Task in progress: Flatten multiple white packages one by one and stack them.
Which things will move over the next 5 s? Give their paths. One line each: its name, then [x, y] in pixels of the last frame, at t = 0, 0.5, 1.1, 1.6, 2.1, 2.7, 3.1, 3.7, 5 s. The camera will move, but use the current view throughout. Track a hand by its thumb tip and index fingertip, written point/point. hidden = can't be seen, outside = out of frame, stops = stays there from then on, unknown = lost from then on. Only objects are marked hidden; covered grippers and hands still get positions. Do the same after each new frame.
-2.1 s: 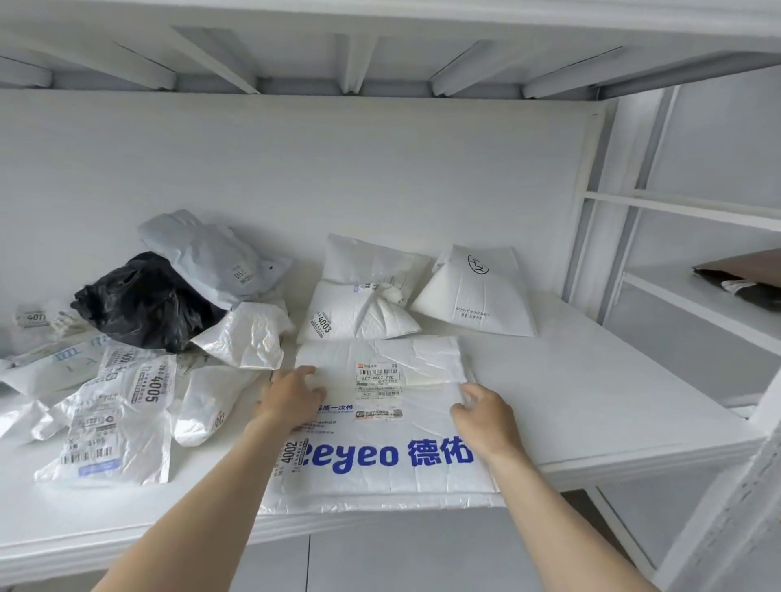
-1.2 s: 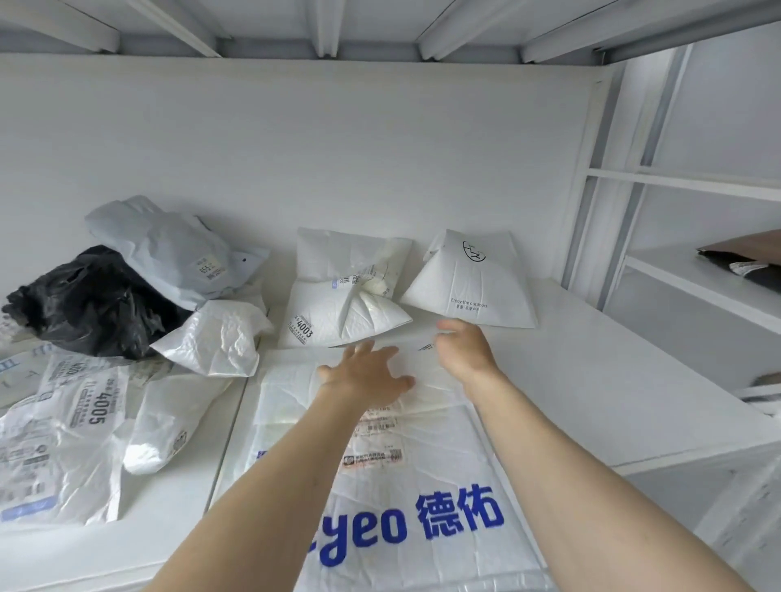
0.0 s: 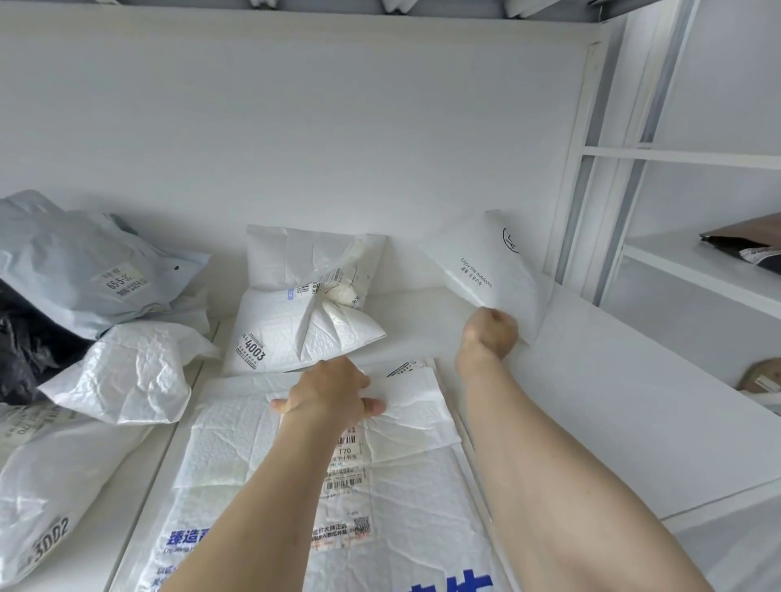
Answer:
white padded mailer labeled 4009: [488, 269] [492, 268] [404, 216] [326, 337] outside outside [180, 586] outside outside
left hand: [383, 403]/[365, 382] [385, 402]/[366, 378] [395, 391]/[363, 365] [43, 315]/[159, 330] [145, 492]/[179, 499] [113, 444]/[195, 486] [98, 415]/[127, 420] [165, 482]/[168, 480] [265, 568]/[228, 463]
right hand: [484, 320]/[484, 312] [477, 338]/[494, 336] [473, 293]/[469, 279] [505, 309]/[533, 311] [478, 450]/[484, 464] [440, 466]/[442, 488] [347, 328]/[372, 333] [230, 347]/[287, 386] [375, 431]/[427, 326]

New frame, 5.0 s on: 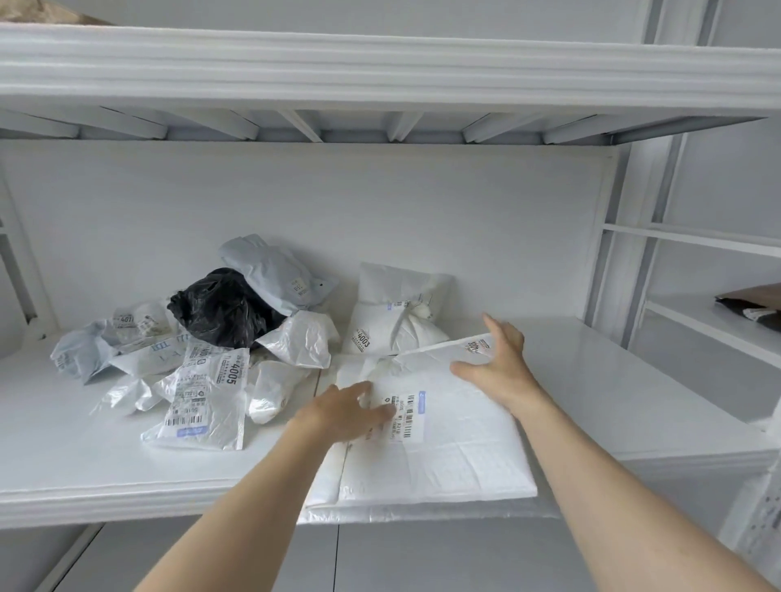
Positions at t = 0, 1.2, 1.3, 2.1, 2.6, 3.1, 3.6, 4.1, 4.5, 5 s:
white padded mailer with blue lettering: [348, 372] [348, 372] [348, 372] [348, 372] [348, 372] [348, 372] [348, 372] [416, 410] [402, 480] [332, 432]
white padded mailer labeled 4009: [421, 427] [407, 438] [406, 440] [406, 442] [400, 439] [405, 434] [487, 349] [512, 350] [426, 420] [426, 421]
left hand: [403, 406]/[370, 379] [399, 392]/[400, 372] [399, 394]/[400, 374] [398, 400]/[399, 382] [378, 372]/[387, 367] [334, 374]/[343, 369] [428, 476]/[406, 404] [414, 472]/[427, 431] [417, 518]/[391, 472] [349, 415]/[335, 406]
right hand: [452, 364]/[482, 318] [409, 394]/[412, 373] [409, 396]/[412, 375] [409, 402]/[410, 382] [415, 399]/[413, 383] [454, 383]/[468, 375] [569, 360]/[572, 366] [581, 397]/[582, 398] [495, 420]/[500, 410] [494, 418]/[485, 403]

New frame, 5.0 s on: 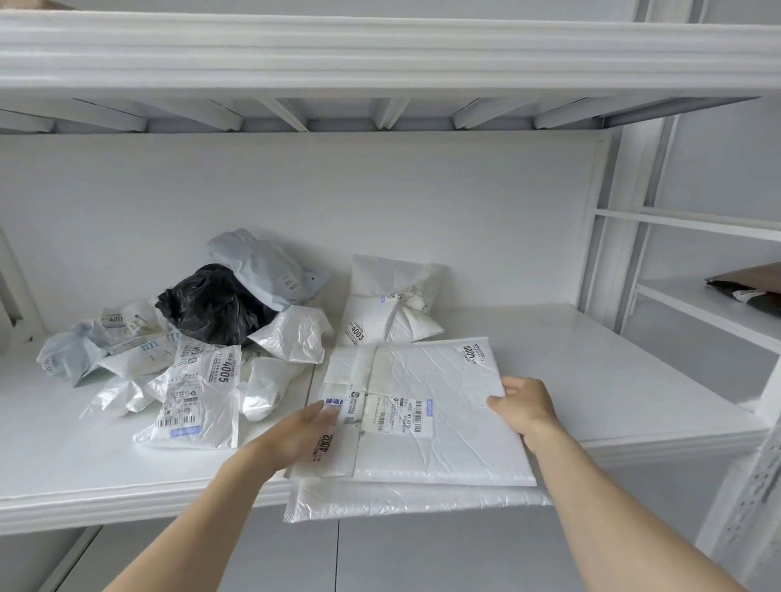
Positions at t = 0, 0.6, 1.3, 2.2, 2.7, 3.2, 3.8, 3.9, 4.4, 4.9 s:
white padded mailer with blue lettering: [327, 427] [474, 363] [392, 534] hidden hidden hidden [517, 448] stops
white padded mailer labeled 4009: [421, 413] [406, 412] [428, 436] [407, 437] stops
white padded mailer labeled 4003: [390, 302] [390, 302] [390, 302] [390, 302] [390, 302] [385, 299] [422, 322] [422, 322] [431, 323] [434, 343]
left hand: [344, 410]/[330, 400] [343, 414]/[334, 385] [358, 440]/[353, 449] [364, 393]/[360, 374] [411, 389]/[394, 370] [410, 386]/[391, 372] [392, 374]/[366, 325] [394, 371]/[377, 313] [396, 357]/[396, 342] [373, 359]/[391, 350]
right hand: [489, 408]/[480, 392] [453, 397]/[464, 381] [483, 405]/[494, 386] [459, 383]/[456, 367] [429, 350]/[432, 331] [430, 334]/[431, 311] [498, 348]/[495, 334] [493, 349]/[489, 329] [486, 344]/[474, 332] [523, 329]/[482, 356]

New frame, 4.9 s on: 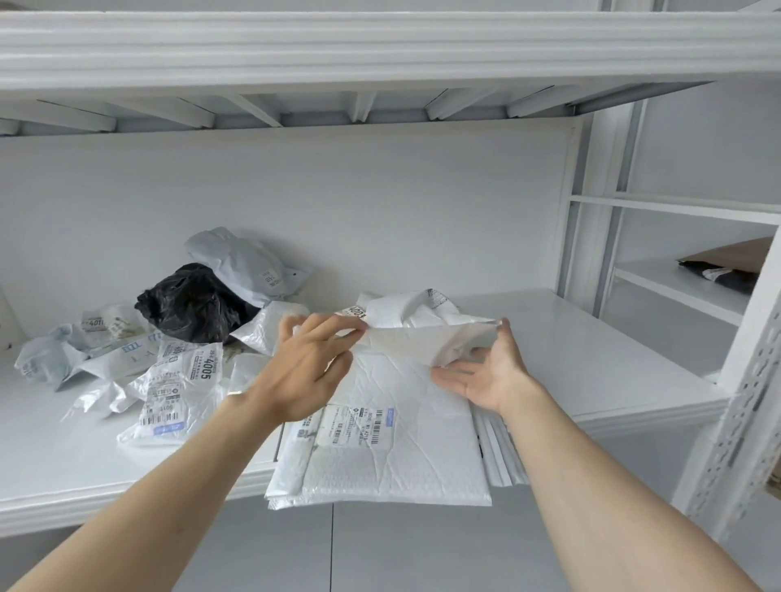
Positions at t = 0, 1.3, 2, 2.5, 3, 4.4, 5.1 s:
white padded mailer labeled 4009: [384, 433] [384, 433] [384, 433] [384, 433] [384, 433] [384, 433] [385, 483]
white padded mailer labeled 4003: [409, 332] [383, 410] [390, 420] [389, 421] [390, 422] [387, 416] [384, 409]
left hand: [347, 349]/[366, 341] [381, 367]/[376, 373] [381, 370]/[381, 351] [382, 378]/[383, 356] [380, 382]/[381, 361] [329, 405]/[321, 385] [330, 411]/[321, 386]
right hand: [496, 315]/[459, 343] [385, 353]/[388, 349] [386, 379]/[387, 360] [388, 383]/[388, 365] [387, 385]/[387, 369] [445, 389]/[456, 382] [448, 390]/[442, 377]

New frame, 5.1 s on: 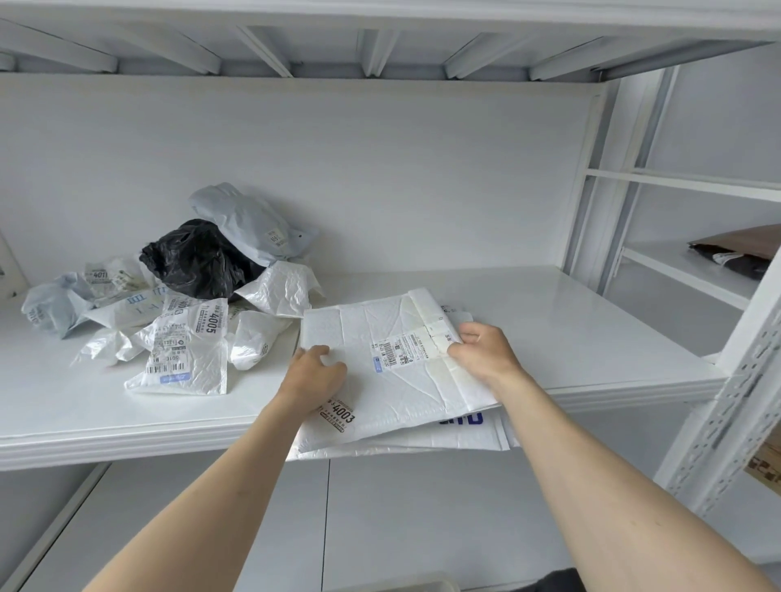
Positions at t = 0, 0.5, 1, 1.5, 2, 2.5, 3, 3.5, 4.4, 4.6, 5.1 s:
white padded mailer labeled 4009: [384, 437] [417, 431] [398, 441] [409, 440] [421, 439] [460, 454] [426, 428] [399, 430] [417, 447] hidden hidden
white padded mailer labeled 4003: [388, 366] [388, 367] [382, 370] [422, 379] [399, 366] [433, 374] [401, 358] [380, 361] [394, 374] [391, 367] [379, 358]
left hand: [335, 366]/[326, 343] [330, 360]/[324, 338] [322, 358]/[319, 338] [364, 367]/[364, 346] [348, 361]/[349, 341] [374, 359]/[377, 339] [350, 350]/[354, 333] [328, 356]/[331, 342] [338, 369]/[341, 350] [340, 364]/[341, 346] [313, 346]/[318, 334]
right hand: [451, 351]/[447, 340] [450, 360]/[452, 341] [444, 368]/[446, 353] [468, 365]/[490, 358] [446, 350]/[462, 325] [489, 355]/[494, 359] [445, 328]/[455, 321] [424, 331]/[435, 316] [441, 356]/[454, 332] [435, 349]/[449, 326] [417, 336]/[416, 317]

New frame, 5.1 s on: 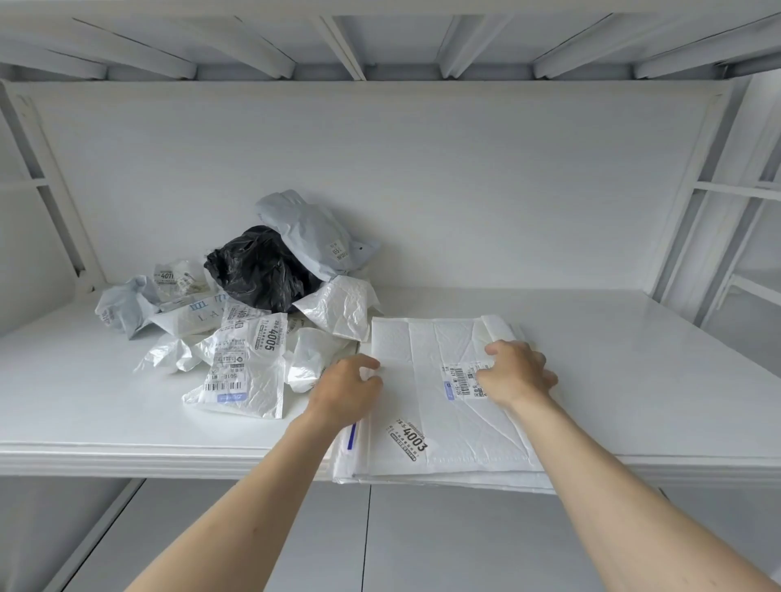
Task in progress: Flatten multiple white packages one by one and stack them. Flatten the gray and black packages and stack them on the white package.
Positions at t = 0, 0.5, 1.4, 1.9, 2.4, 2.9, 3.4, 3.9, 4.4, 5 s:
white padded mailer labeled 4003: [445, 395] [392, 349] stops
gray plastic mailer: [314, 236] [314, 236] [337, 242] [452, 314] [458, 388] [458, 394] [455, 396] [457, 406] [458, 405] [442, 391]
left hand: [373, 376]/[377, 361] [317, 349]/[328, 338] [299, 286]/[299, 263] [407, 304]/[391, 322] [423, 378]/[416, 375] [444, 354]/[453, 350] [443, 386]/[444, 365] [456, 390]/[451, 359] [450, 397]/[444, 365] [409, 344]/[402, 325]
right hand: [489, 372]/[487, 349] [338, 296]/[331, 285] [367, 241]/[367, 217] [526, 261]/[510, 233] [469, 335]/[460, 326] [437, 373]/[433, 350] [439, 396]/[439, 363] [455, 358]/[448, 346] [444, 369]/[446, 354] [443, 349]/[441, 327]

